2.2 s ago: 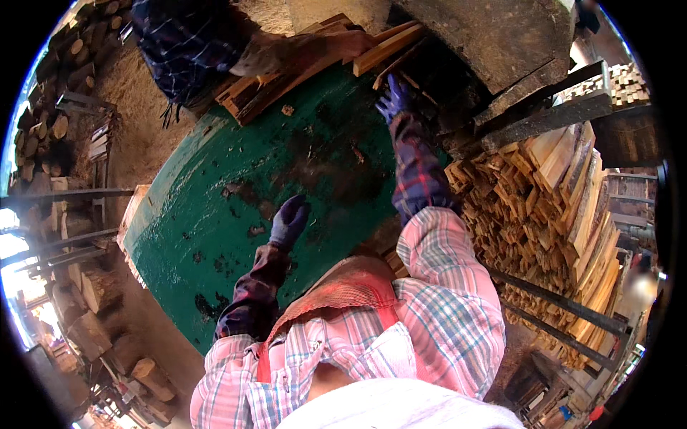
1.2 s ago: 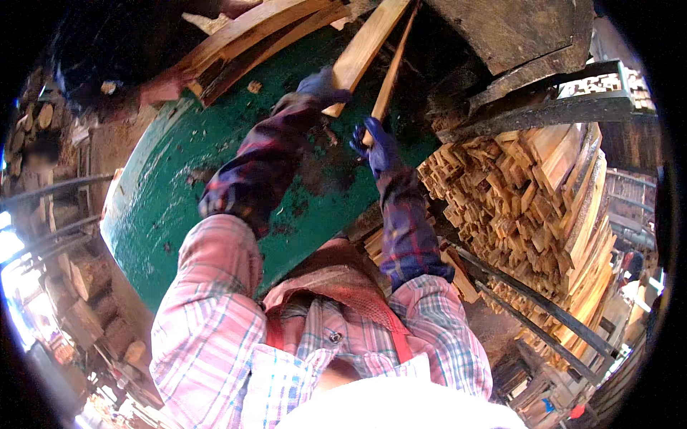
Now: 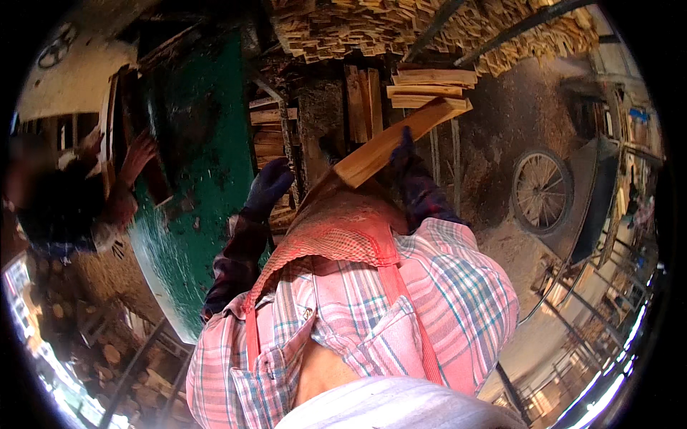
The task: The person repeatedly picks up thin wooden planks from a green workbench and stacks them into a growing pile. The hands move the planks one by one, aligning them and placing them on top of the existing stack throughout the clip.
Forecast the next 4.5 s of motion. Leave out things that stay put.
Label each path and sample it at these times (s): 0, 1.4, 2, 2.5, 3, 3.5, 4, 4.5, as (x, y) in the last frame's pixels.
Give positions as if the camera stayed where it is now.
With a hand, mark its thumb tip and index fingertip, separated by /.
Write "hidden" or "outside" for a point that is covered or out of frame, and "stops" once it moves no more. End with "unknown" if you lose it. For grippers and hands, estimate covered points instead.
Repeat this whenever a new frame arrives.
pale wooden plank: (395, 142) hidden (438, 95) stops
flat plank with dark edge: hidden hidden (142, 41) (142, 41) (150, 52) (153, 62) (205, 142) (349, 90)
left hand: (289, 174)/(286, 161) (233, 155)/(219, 155) (235, 141)/(231, 139) (167, 78)/(174, 75) (146, 75)/(144, 79) (149, 92)/(149, 95) (235, 185)/(241, 184) (292, 156)/(297, 153)
right hand: (406, 123)/(395, 123) (243, 69)/(241, 49) (225, 59)/(224, 38) (216, 61)/(217, 39) (217, 64)/(219, 40) (218, 62)/(219, 40) (218, 91)/(222, 71) (354, 104)/(354, 99)

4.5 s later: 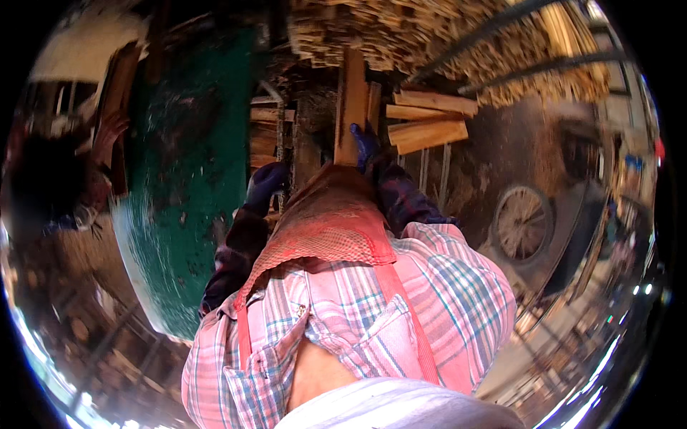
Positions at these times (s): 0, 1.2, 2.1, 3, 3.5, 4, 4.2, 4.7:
flat plank with dark edge: (351, 105) (365, 97) stops
orange bark-edged plank: hidden hidden hidden (140, 19) (140, 19) (146, 25) (150, 27) (156, 102)
left hand: (285, 174)/(290, 170) (250, 183)/(238, 175) (242, 179)/(234, 181) (188, 57)/(198, 60) (182, 57)/(179, 60) (171, 68)/(161, 63) (164, 72)/(161, 72) (200, 166)/(210, 159)
right hand: (356, 126)/(356, 119) (352, 126)/(356, 129) (348, 114)/(351, 119) (236, 71)/(231, 50) (236, 75)/(231, 56) stops

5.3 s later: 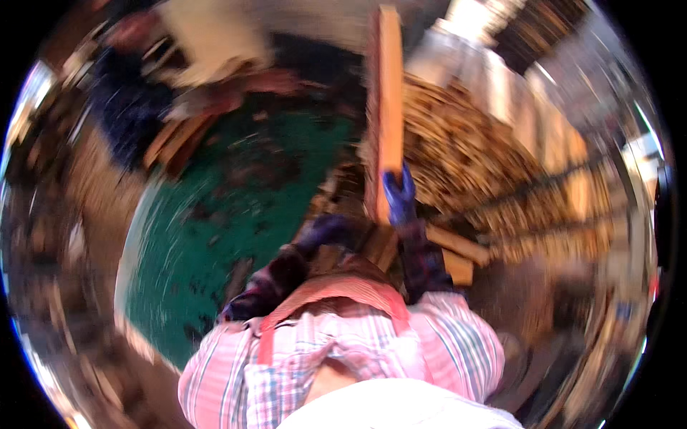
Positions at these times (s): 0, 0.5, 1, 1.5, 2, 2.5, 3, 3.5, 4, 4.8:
orange bark-edged plank: (385, 113) (481, 70) hidden hidden hidden hidden hidden hidden hidden hidden
left hand: (341, 226)/(348, 223) (340, 196)/(342, 194) (319, 210)/(318, 213) (278, 236)/(270, 235) (262, 265)/(256, 266) (262, 257)/(257, 259) (262, 260)/(257, 264) (258, 268)/(248, 275) (258, 145)/(258, 147) (250, 82)/(238, 76)
right hand: (385, 173)/(395, 157) (478, 89)/(482, 88) (466, 106)/(474, 101) (339, 151)/(339, 138) (274, 231)/(265, 211) (288, 184)/(285, 168) (291, 186)/(289, 169) (291, 192)/(290, 169) (305, 154)/(311, 131) (307, 154)/(313, 132)

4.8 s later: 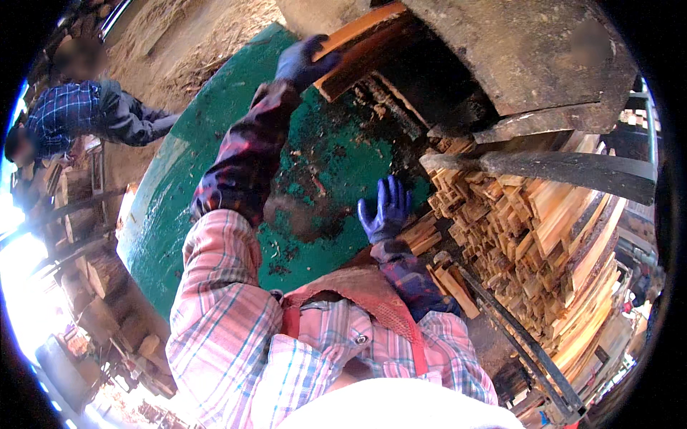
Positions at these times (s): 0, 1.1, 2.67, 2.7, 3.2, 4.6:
thick bark-covered slab: (365, 59) (269, 254) (588, 201) (588, 201) hidden hidden
narrow bark offcut: hidden (277, 201) (191, 154) (191, 148) (189, 131) hidden
long curved pale slat: (360, 29) (299, 65) (299, 65) (299, 65) (263, 57) (156, 215)
left hand: (333, 61)/(321, 42) (277, 292)/(280, 280) (237, 176)/(229, 168) (233, 172)/(222, 161) (263, 66)/(262, 59) (347, 36)/(343, 34)
right hand: (363, 200)/(384, 179) (282, 250)/(303, 226) (501, 217)/(522, 201) (475, 209)/(494, 188) (360, 188)/(376, 155) (360, 189)/(375, 155)

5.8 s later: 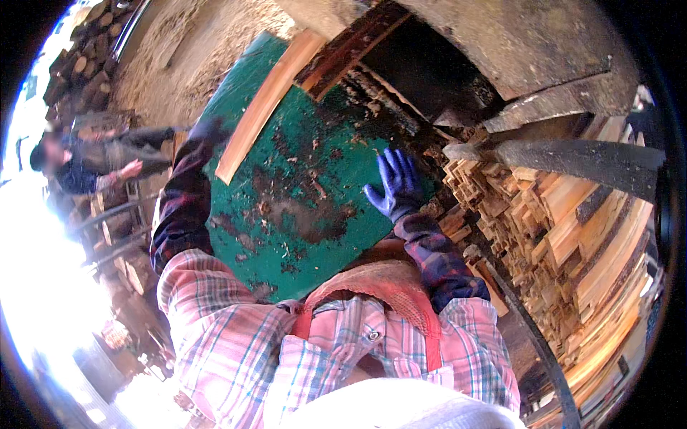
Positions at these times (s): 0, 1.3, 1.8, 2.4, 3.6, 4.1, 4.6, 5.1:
reddish bark-covered slab: (350, 49) (372, 342) (622, 168) hidden hidden hidden hidden hidden
left hand: (243, 118)/(235, 103) (351, 312)/(360, 293) (359, 279)/(365, 257) (392, 81)/(375, 65) (357, 15)/(342, 4) (343, 22)/(331, 8) (357, 28)/(351, 17) (347, 42)/(340, 40)
right hand: (369, 187)/(382, 155) (386, 275)/(392, 262) (611, 163)/(618, 166) (412, 197)/(425, 172) (389, 192)/(407, 160) stops

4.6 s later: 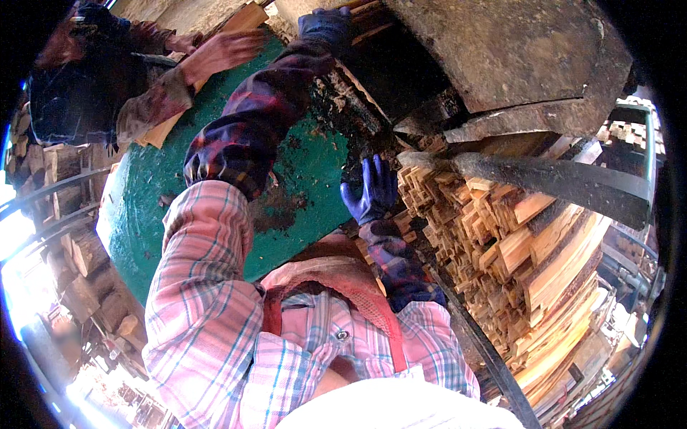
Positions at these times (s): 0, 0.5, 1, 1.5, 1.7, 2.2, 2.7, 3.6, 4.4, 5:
wide bark-edged plank: (363, 24) (351, 29) (344, 43) (288, 84) (235, 137) (380, 378) (559, 321) (560, 330) hidden hidden
thin dark curved strip: hidden hidden hidden (282, 73) (218, 122) (197, 274) hidden hidden hidden hidden
broad pale plank: hidden hidden hidden hidden hidden hidden (569, 222) (564, 222) (542, 309) (582, 332)
left hand: (345, 26)/(343, 15) (331, 37)/(325, 34) (326, 61)/(314, 53) (255, 115)/(256, 100) (197, 188)/(191, 168) (316, 343)/(332, 326) (369, 315)/(386, 295) (490, 290)/(497, 271) (559, 302)/(562, 305) (561, 363)/(566, 359)
right hand: (346, 185)/(368, 158) (347, 184)/(368, 158) (346, 184)/(367, 158) (350, 181)/(370, 157) (329, 198)/(347, 179) (390, 332)/(411, 323) (540, 324)/(548, 323) (538, 275)/(544, 254) (509, 374)/(525, 370) (527, 379)/(525, 396)

